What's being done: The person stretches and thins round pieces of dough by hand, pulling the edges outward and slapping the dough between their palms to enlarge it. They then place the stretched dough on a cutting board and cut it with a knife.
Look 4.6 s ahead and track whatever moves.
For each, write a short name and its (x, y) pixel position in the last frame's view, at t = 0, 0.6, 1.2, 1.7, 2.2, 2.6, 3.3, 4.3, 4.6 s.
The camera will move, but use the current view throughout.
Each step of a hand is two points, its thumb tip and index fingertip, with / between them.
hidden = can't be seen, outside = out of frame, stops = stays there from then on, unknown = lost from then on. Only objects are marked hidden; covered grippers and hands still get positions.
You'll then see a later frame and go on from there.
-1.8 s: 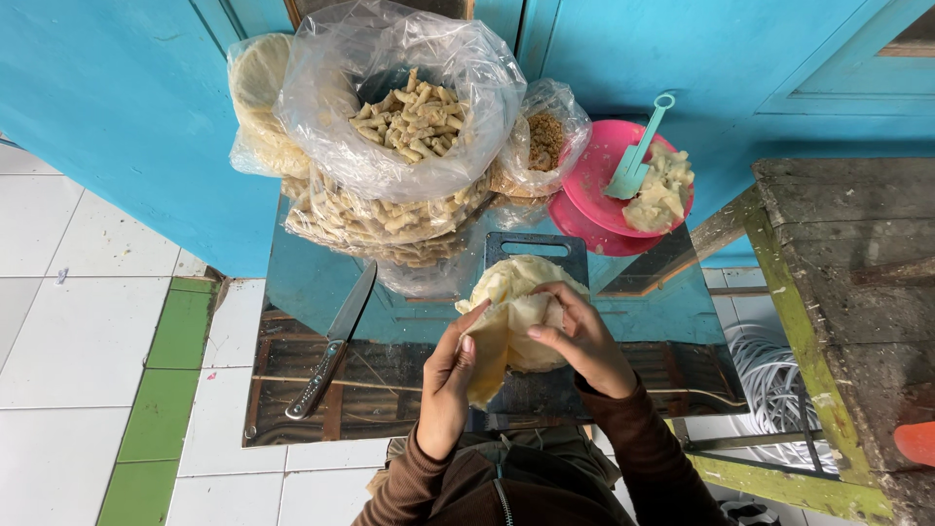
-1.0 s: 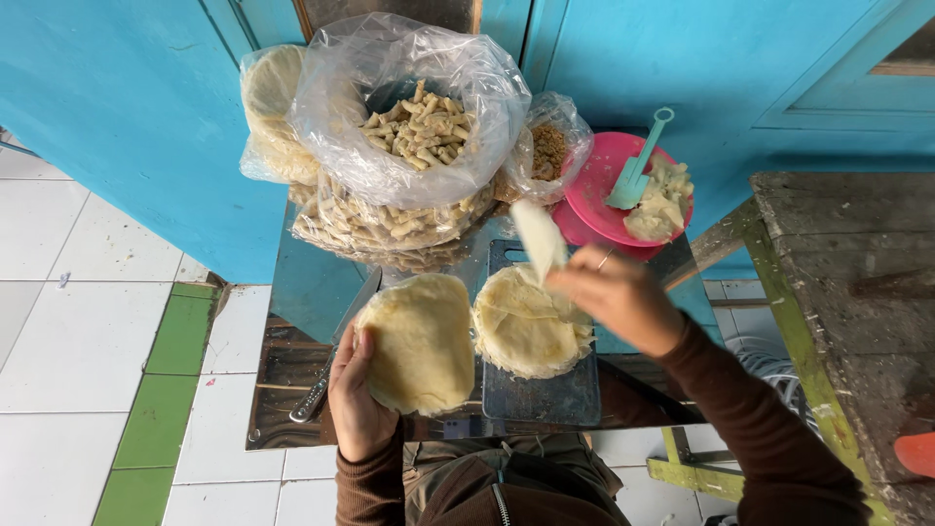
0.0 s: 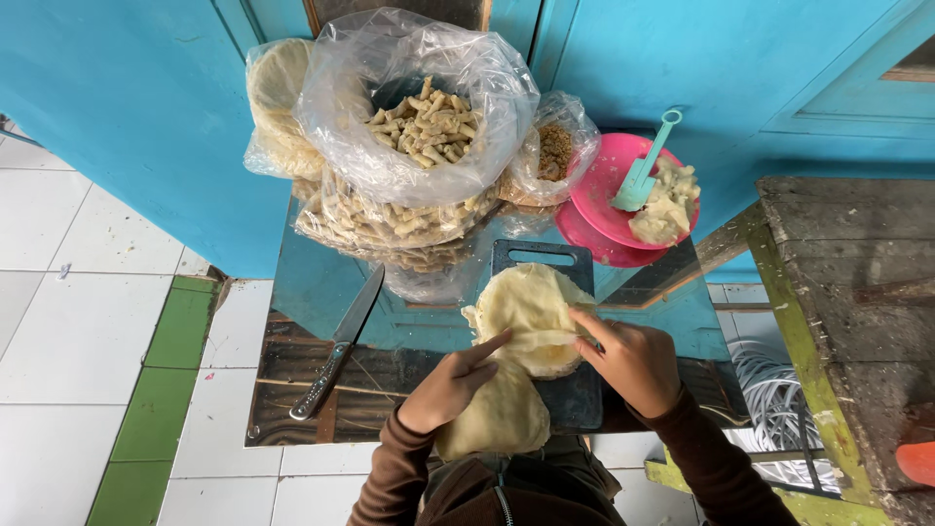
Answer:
stack of round dough wrappers: (494, 413) (491, 414) (495, 416) (500, 414) (497, 415) (492, 396) (512, 318) (488, 308) (499, 314)
thin round dough wrapper: (532, 313) (529, 316) (525, 318) (534, 319) (531, 319) (550, 303) stops
left hand: (494, 372)/(508, 332) (489, 367)/(504, 333) (496, 369)/(511, 335) (499, 369)/(514, 334) (496, 371)/(511, 337) (459, 341)/(487, 304) (454, 303)/(415, 256) (447, 341)/(452, 283) (485, 343)/(496, 307)
right hand: (574, 343)/(572, 310) (550, 301)/(566, 294) (535, 319)/(540, 300) (591, 286)/(597, 276) (595, 320)/(597, 293) (607, 322)/(592, 289) (552, 310)/(542, 296) (490, 356)/(487, 345) (505, 342)/(503, 339)

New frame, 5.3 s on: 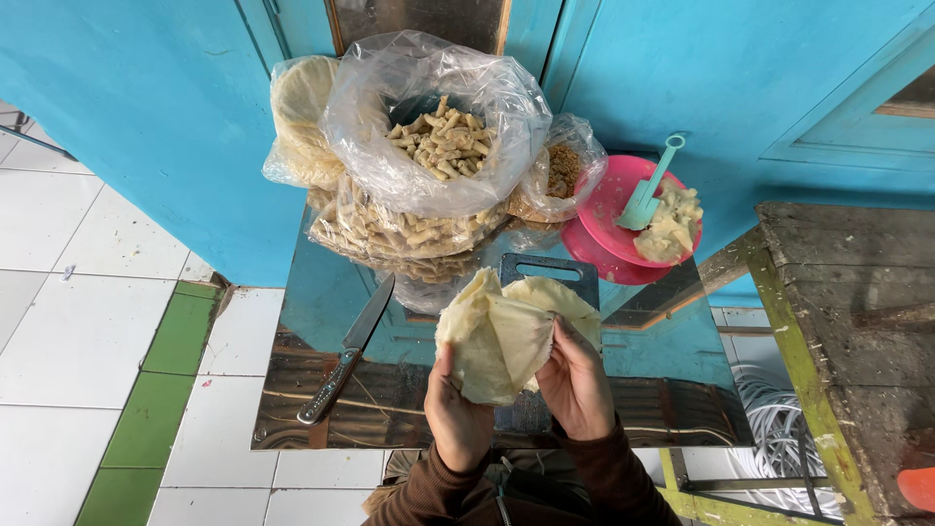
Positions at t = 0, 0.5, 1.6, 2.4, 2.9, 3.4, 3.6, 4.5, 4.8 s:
stack of round dough wrappers: (479, 343) (465, 350) (456, 358) (421, 365) (426, 364) (458, 328) (476, 318) (491, 326) (492, 327)
thin round dough wrapper: (522, 336) (549, 331) (564, 296) (538, 336) (541, 333) (553, 308) stops
left hand: (441, 350)/(468, 321) (414, 345)/(441, 321) (391, 363)/(413, 333) (356, 378)/(371, 348) (364, 375)/(383, 342) (420, 341)/(449, 312) (441, 337)/(478, 308) (505, 359)/(500, 319) (485, 354)/(494, 315)
right hand: (564, 320)/(545, 306) (613, 309)/(596, 301) (621, 240)/(635, 239) (551, 286)/(553, 279) (543, 288)/(547, 270) (504, 385)/(508, 372) (484, 380)/(488, 362) (511, 349)/(504, 347) (517, 342)/(510, 345)

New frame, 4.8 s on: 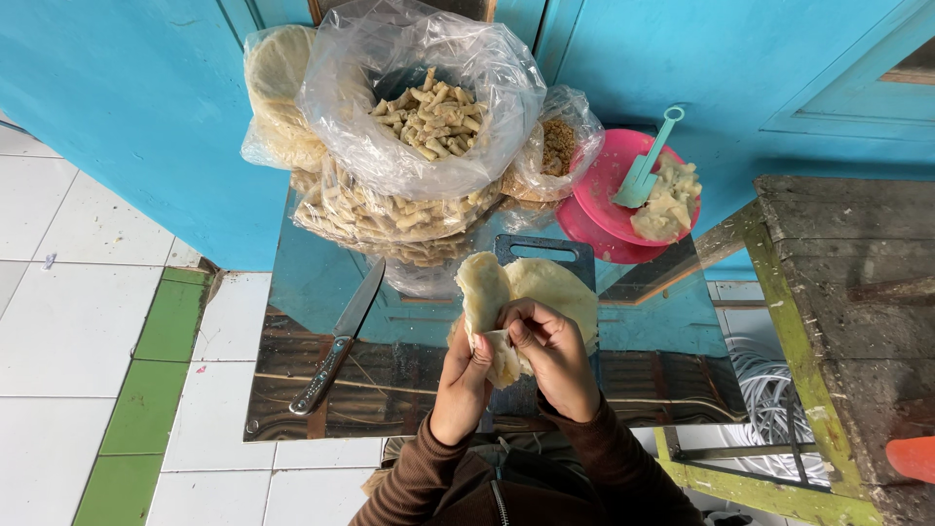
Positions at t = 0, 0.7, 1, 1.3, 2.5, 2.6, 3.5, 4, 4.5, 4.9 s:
stack of round dough wrappers: (486, 310) (499, 314) (480, 314) (533, 359) (489, 348) (496, 349) (494, 351) (475, 363) (449, 362) (476, 356)
left hand: (480, 337)/(488, 297) (491, 335)/(490, 292) (439, 317)/(465, 279) (463, 346)/(435, 287) (504, 359)/(481, 347) (509, 365)/(484, 343) (493, 360)/(477, 344) (464, 367)/(437, 311) (411, 353)/(433, 313) (483, 400)/(466, 326)
right hand: (512, 325)/(505, 328) (513, 320)/(509, 315) (517, 347)/(501, 330) (559, 327)/(549, 308) (502, 343)/(500, 344) (507, 334)/(507, 339) (522, 351)/(520, 316) (488, 339)/(480, 322) (487, 334)/(483, 336) (480, 352)/(493, 341)

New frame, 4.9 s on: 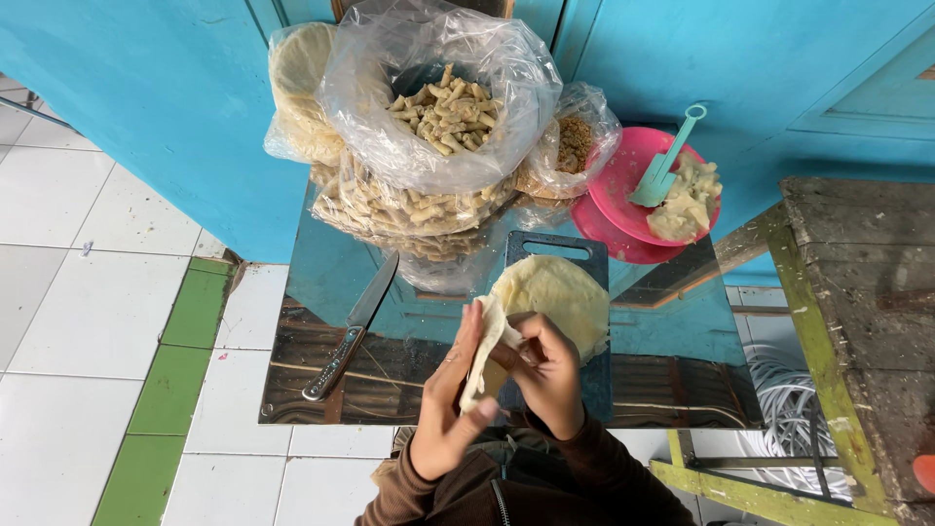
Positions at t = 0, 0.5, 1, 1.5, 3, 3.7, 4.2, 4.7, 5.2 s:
stack of round dough wrappers: (486, 351) (457, 353) (438, 332) (408, 329) (433, 339) (473, 343) (486, 346) (508, 366) (491, 341)
thin round dough wrapper: hidden (513, 345) (529, 339) (575, 245) (550, 309) (553, 298) stops
left hand: (491, 395)/(477, 321) (422, 350)/(452, 327) (386, 324)/(420, 300) (354, 336)/(379, 309) (383, 338)/(409, 314) (426, 342)/(462, 316) (387, 339)/(445, 316) (493, 374)/(497, 366) (494, 356)/(491, 352)
right hand: (490, 348)/(503, 337) (540, 334)/(550, 314) (583, 322)/(569, 317) (609, 300)/(581, 273) (585, 298)/(597, 298) (530, 352)/(540, 326) (552, 337)/(556, 307) (515, 333)/(511, 320) (515, 363)/(520, 352)

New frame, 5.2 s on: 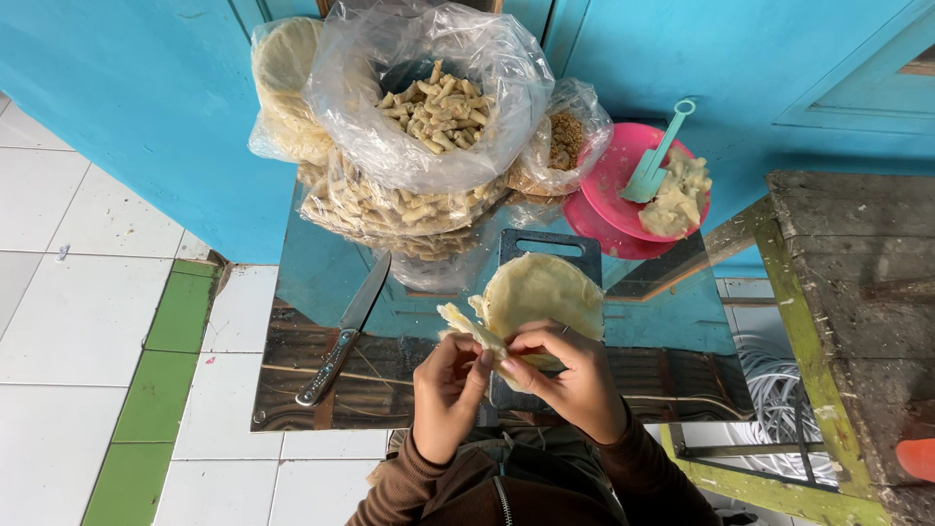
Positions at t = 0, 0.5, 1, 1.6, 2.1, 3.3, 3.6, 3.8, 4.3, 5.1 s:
stack of round dough wrappers: (485, 340) (480, 341) (483, 351) (496, 352) (437, 340) (424, 324) (427, 320) (437, 316) (487, 304) (514, 317)
thin round dough wrapper: hidden hidden hidden hidden (485, 324) (584, 215) (544, 300) (543, 303) (556, 292) (556, 292)
left hand: (489, 355)/(485, 351) (498, 364)/(487, 359) (484, 380)/(478, 369) (480, 376)/(468, 345) (394, 345)/(427, 314) (363, 316)/(400, 296) (368, 311)/(406, 290) (378, 308)/(417, 285) (448, 312)/(486, 281) (492, 333)/(505, 297)
right hand: (510, 361)/(515, 350) (515, 350)/(514, 341) (508, 355)/(510, 350) (509, 338)/(504, 326) (518, 318)/(510, 307) (600, 269)/(580, 254) (561, 354)/(534, 328) (555, 361)/(531, 336) (496, 370)/(502, 345) (554, 293)/(541, 297)

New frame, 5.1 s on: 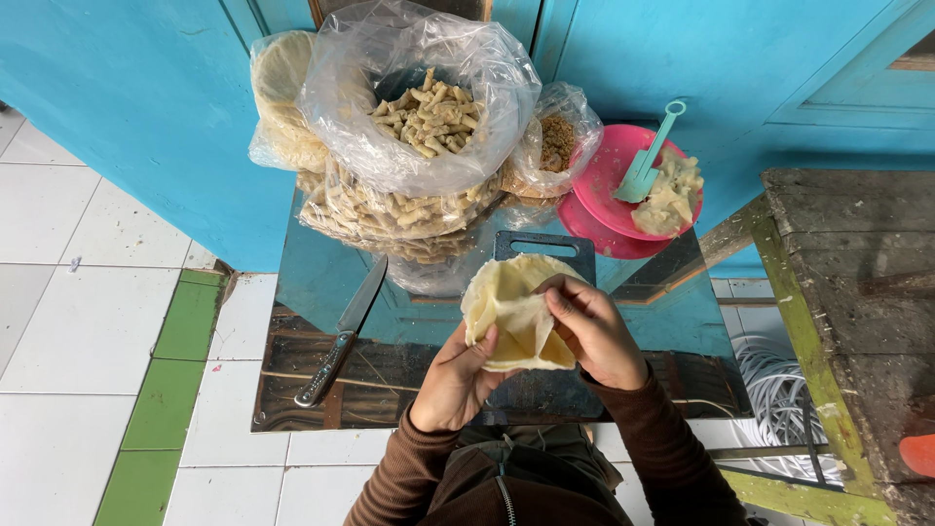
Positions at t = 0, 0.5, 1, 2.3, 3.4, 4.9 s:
stack of round dough wrappers: (511, 319) (489, 312) (468, 326) (425, 334) (508, 344) (495, 330)
thin round dough wrapper: (526, 311) (507, 322) (544, 318) (544, 301) stops
left hand: (489, 334)/(503, 299) (501, 336)/(499, 297) (421, 321)/(458, 297) (371, 331)/(402, 304) (535, 410)/(543, 350) (524, 370)/(480, 296)
right hand: (550, 294)/(538, 297) (539, 333)/(538, 299) (590, 302)/(579, 297) (562, 323)/(558, 305) (568, 324)/(516, 313) (543, 336)/(494, 299)

